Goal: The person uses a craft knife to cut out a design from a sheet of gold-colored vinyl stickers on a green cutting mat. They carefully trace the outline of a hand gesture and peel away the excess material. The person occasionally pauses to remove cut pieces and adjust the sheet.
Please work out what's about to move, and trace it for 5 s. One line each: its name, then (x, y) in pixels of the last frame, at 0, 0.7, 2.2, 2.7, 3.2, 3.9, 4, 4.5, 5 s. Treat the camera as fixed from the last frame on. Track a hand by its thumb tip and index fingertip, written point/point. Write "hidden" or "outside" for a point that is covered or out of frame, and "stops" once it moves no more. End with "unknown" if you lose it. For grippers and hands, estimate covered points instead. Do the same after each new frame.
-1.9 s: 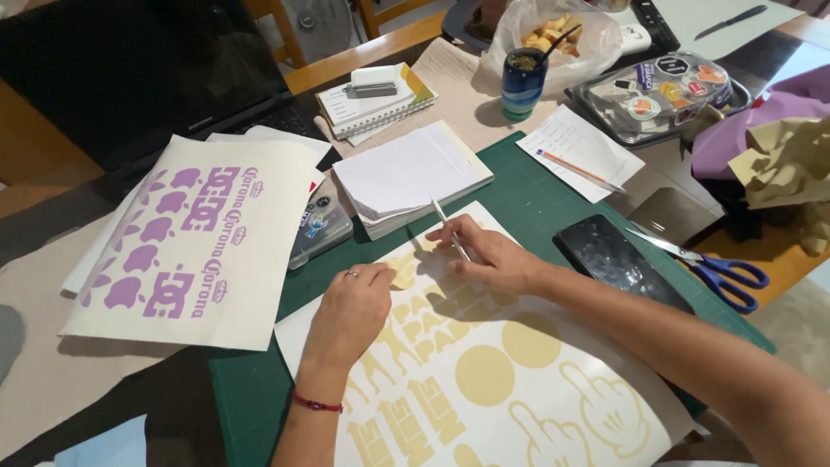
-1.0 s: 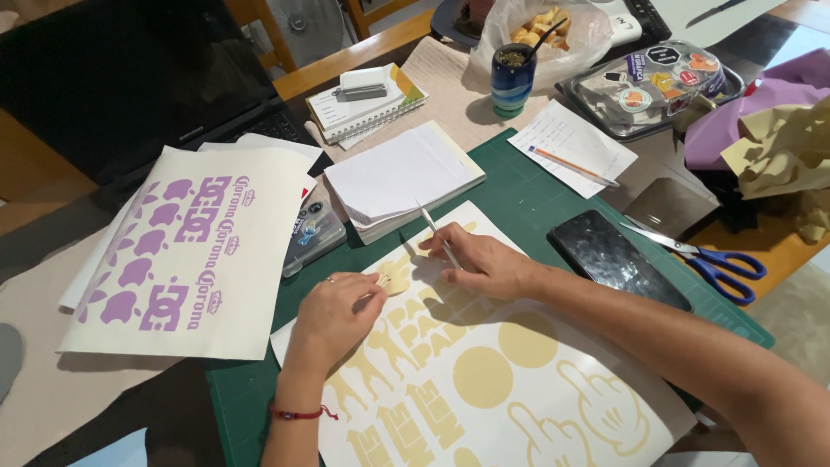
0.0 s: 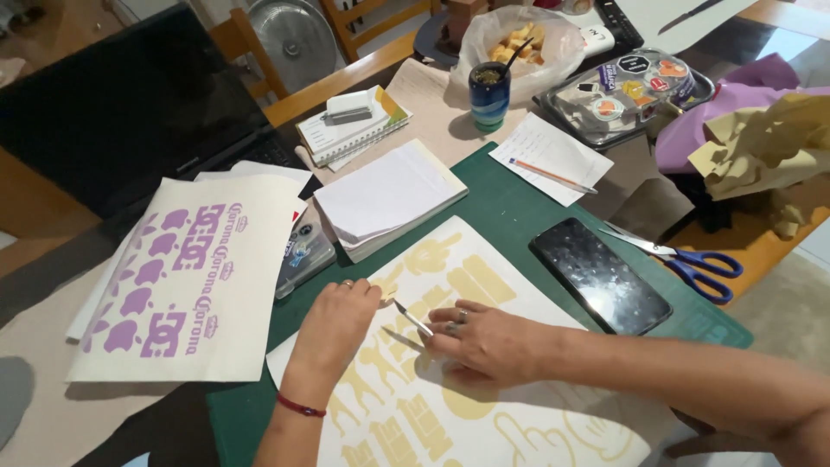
silver craft knife: (418, 323) hidden outside (634, 227) (622, 226) (630, 214) (629, 213) hidden hidden
crumpled gold vinyl scrap: (385, 293) (395, 231) (783, 119) hidden hidden hidden hidden hidden hidden
left hand: (360, 302)/(370, 307) (357, 232)/(362, 214) unknown
right hand: (449, 373)/(429, 342) (479, 298)/(454, 293) (789, 91)/outside (577, 290)/(615, 241) (564, 282)/(601, 230) (647, 240)/(633, 237) (647, 239)/(632, 237) (527, 133)/(537, 89) (483, 113)/(488, 76)

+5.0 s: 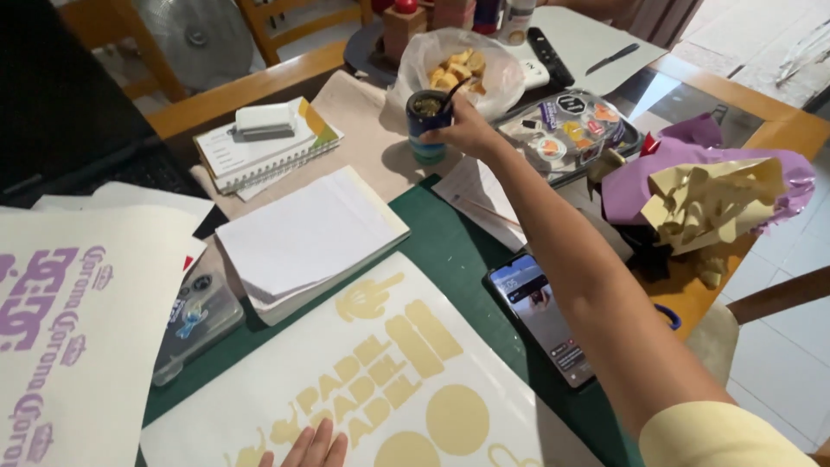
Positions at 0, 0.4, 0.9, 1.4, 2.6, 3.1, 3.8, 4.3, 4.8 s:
silver craft knife: hidden hidden (598, 281) (598, 281) (598, 281) (598, 281) (598, 281) (591, 266) (603, 321)
blue and green mate cup with straw: (429, 126) (436, 117) outside outside hidden (509, 251) (452, 201) stops
left hand: outside/(343, 433) outside/(342, 429) outside/(340, 434) outside/(330, 427) outside/(329, 429) outside/(328, 428) (340, 466)/(322, 429) outside/(335, 428) outside/(327, 427)
right hand: (423, 138)/(429, 98) (420, 138)/(448, 78) outside/(580, 414) outside outside (499, 294)/(514, 210) (510, 206)/(516, 154) (608, 281)/(623, 285) (622, 332)/(617, 313)

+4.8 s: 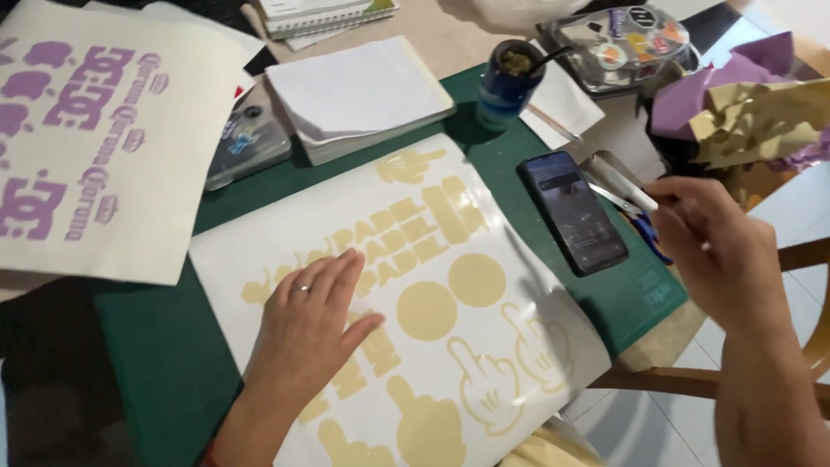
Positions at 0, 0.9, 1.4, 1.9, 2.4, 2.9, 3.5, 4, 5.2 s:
silver craft knife: (645, 198) (555, 289) (528, 411) (543, 418) (540, 447) (539, 444) (542, 437) (540, 438) (530, 441)
left hand: (380, 320)/(361, 259) (354, 339)/(336, 249) (351, 337)/(331, 260) outside/(445, 444) outside/(433, 439) outside/(433, 438) outside/(430, 435) (450, 459)/(437, 444) (446, 441)/(436, 459)
right hand: (658, 213)/(658, 197) (599, 288)/(584, 297) (550, 394)/(546, 414) (550, 410)/(549, 424) (537, 445)/(541, 459) (530, 440)/(537, 457) (542, 424)/(557, 445) (532, 431)/(541, 447) (524, 441)/(529, 452)

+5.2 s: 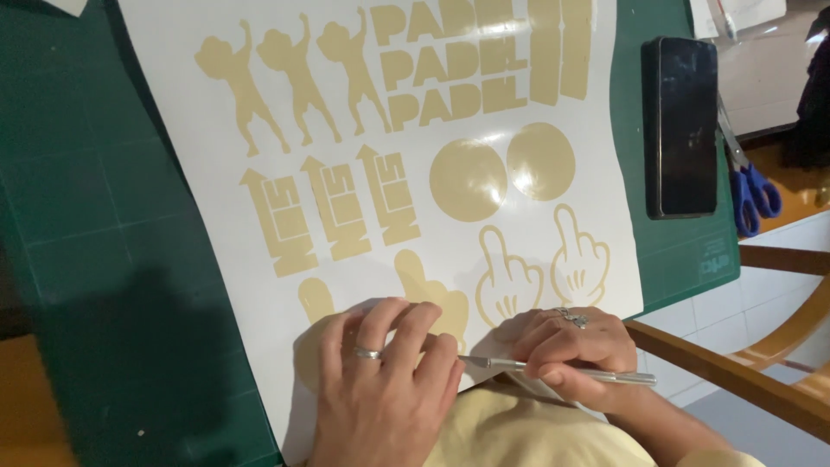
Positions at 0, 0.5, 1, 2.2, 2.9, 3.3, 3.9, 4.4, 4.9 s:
silver craft knife: (551, 371) (563, 375) (549, 391) (551, 376) (547, 371) (550, 364) (547, 379) (543, 354) (540, 357)
left hand: (446, 338)/(432, 356) (445, 331)/(433, 356) (455, 345)/(437, 344) (435, 317)/(418, 329) (427, 292)/(414, 313) (419, 300)/(411, 316) (419, 293)/(424, 297) (418, 289)/(430, 289) (422, 313)/(449, 297)
right hand: (543, 368)/(534, 373) (547, 370)/(538, 380) (528, 406)/(507, 389) (536, 385)/(514, 382) (543, 377)/(512, 376) (542, 374)/(522, 373) (546, 384)/(516, 380) (537, 338)/(526, 357) (535, 344)/(524, 362)

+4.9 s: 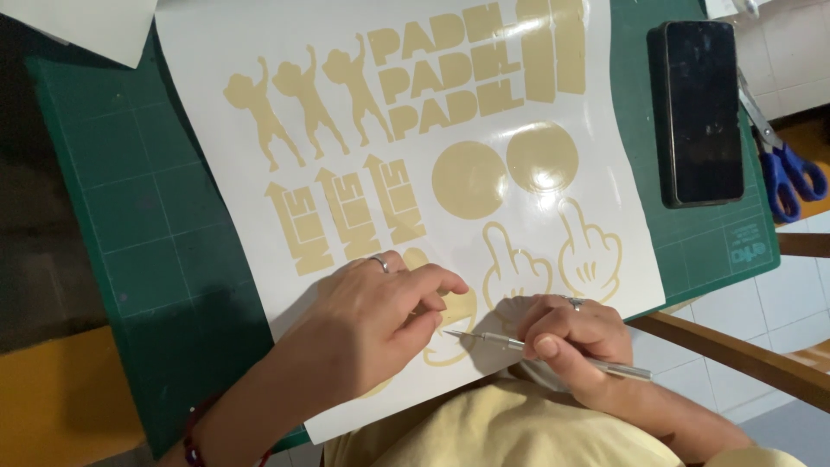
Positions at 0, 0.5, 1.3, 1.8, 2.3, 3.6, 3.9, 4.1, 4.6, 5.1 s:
silver craft knife: (547, 352) (570, 365) (552, 357) (551, 355) (549, 355) (540, 367) (542, 374) (536, 353) (528, 335) (526, 332)
left hand: (430, 310)/(457, 295) (448, 351)/(447, 337) (434, 320)/(419, 340) (435, 310)/(439, 312) (431, 312)/(438, 325) (432, 309)/(438, 321) (431, 316)/(437, 319) (429, 315)/(434, 321) (428, 309)/(433, 322) (436, 309)/(439, 314)
right hand: (540, 338)/(534, 357) (548, 345)/(547, 368) (540, 344)/(534, 361) (534, 342)/(529, 358) (532, 341)/(525, 356) (527, 372)/(517, 369) (544, 375)/(536, 380) (561, 361)/(530, 362) (540, 325)/(531, 341) (537, 319)/(533, 340)

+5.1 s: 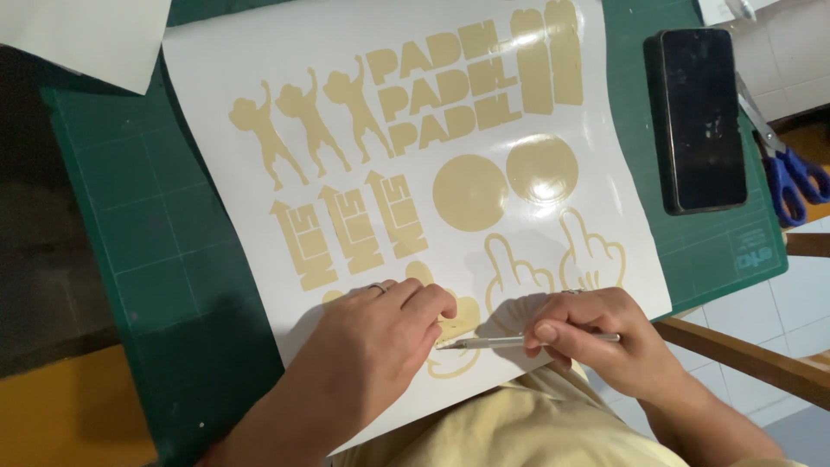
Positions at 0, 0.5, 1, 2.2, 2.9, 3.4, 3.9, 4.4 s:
hand-shaped gold vinyl cutout: (460, 319) (452, 332) (461, 317) (447, 298) (444, 292) (438, 284) (425, 264) (417, 253)
left hand: (437, 320)/(440, 325) (428, 315)/(443, 320) (446, 324)/(435, 327) (433, 288)/(420, 298) (428, 274)/(414, 290) (428, 265)/(418, 279) (409, 243)/(405, 252) (396, 226)/(394, 233)
right hand: (538, 329)/(535, 350) (538, 319)/(532, 346) (538, 320)/(531, 346) (539, 324)/(532, 347) (550, 316)/(539, 344) (555, 327)/(537, 334) (553, 320)/(533, 333) (559, 316)/(537, 330)

